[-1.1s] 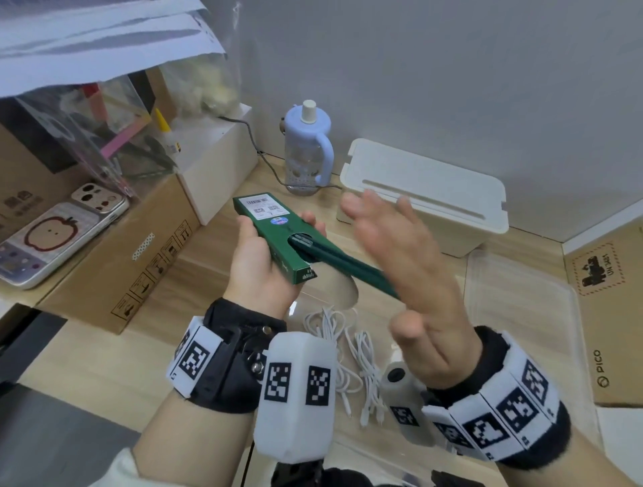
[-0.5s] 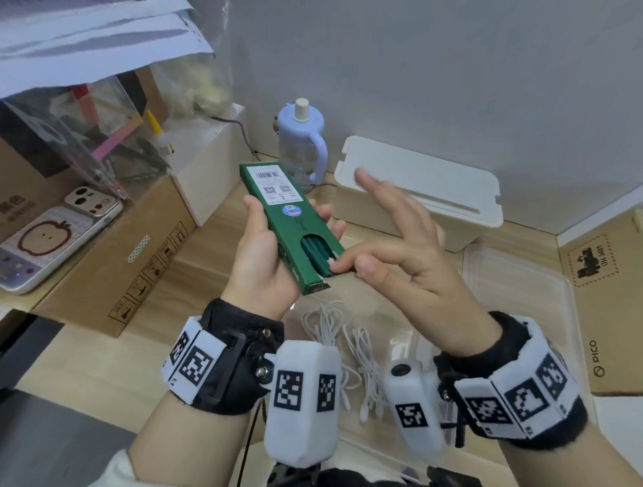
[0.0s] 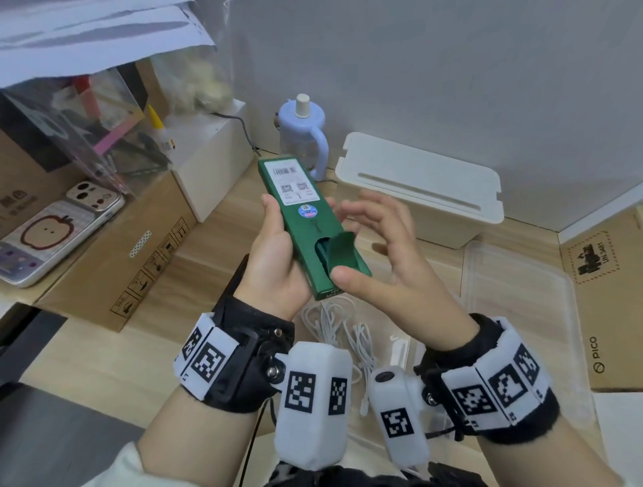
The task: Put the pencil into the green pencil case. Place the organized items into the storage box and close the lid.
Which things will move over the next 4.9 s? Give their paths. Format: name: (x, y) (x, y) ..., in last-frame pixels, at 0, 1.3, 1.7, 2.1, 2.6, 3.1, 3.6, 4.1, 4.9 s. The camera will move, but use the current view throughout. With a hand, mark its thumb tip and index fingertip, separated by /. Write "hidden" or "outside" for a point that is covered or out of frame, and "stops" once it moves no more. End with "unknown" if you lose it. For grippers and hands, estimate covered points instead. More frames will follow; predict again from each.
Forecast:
green pencil case: (310, 225) (298, 312) (297, 311) (317, 288) stops
clear plastic lid: (524, 316) (524, 316) (524, 316) (524, 316) (524, 316) (524, 316) (524, 316) (516, 327) (618, 212)
clear storage box with black latches: (357, 341) (383, 325) (375, 319) (359, 308) (359, 308) (359, 308) (382, 300) (381, 302) (423, 300)
left hand: (267, 192)/(335, 193) (298, 277)/(294, 258) (290, 269)/(295, 264) (303, 231)/(288, 208) (373, 300)/(367, 307) (328, 229)/(335, 214) (317, 243)/(309, 234) (498, 390)/(505, 324) (482, 192)/(472, 211)
right hand: (329, 273)/(331, 215) (291, 346)/(286, 346) (307, 317)/(314, 331) (382, 290)/(386, 292) (370, 311)/(383, 316) (439, 268)/(436, 261) (476, 301)/(485, 273) (534, 391)/(584, 388) outside

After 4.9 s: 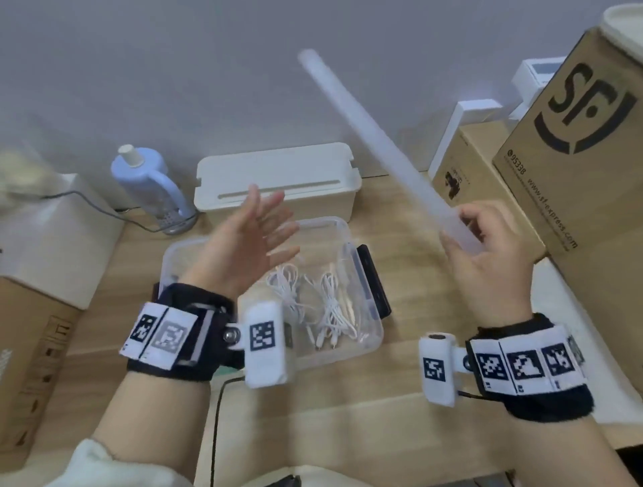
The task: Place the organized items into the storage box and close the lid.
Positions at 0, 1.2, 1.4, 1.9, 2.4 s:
clear plastic lid: (390, 153) (266, 295) stops
clear storage box with black latches: (276, 296) (266, 305) (267, 303) stops
left hand: (267, 183)/(292, 197) (172, 327)/(150, 298) (176, 335)/(153, 313) (178, 326)/(165, 316) (186, 317)/(167, 319)
right hand: (448, 231)/(446, 217) (346, 298)/(361, 268) (343, 294)/(360, 277) (347, 288)/(362, 282) (348, 289)/(357, 282)

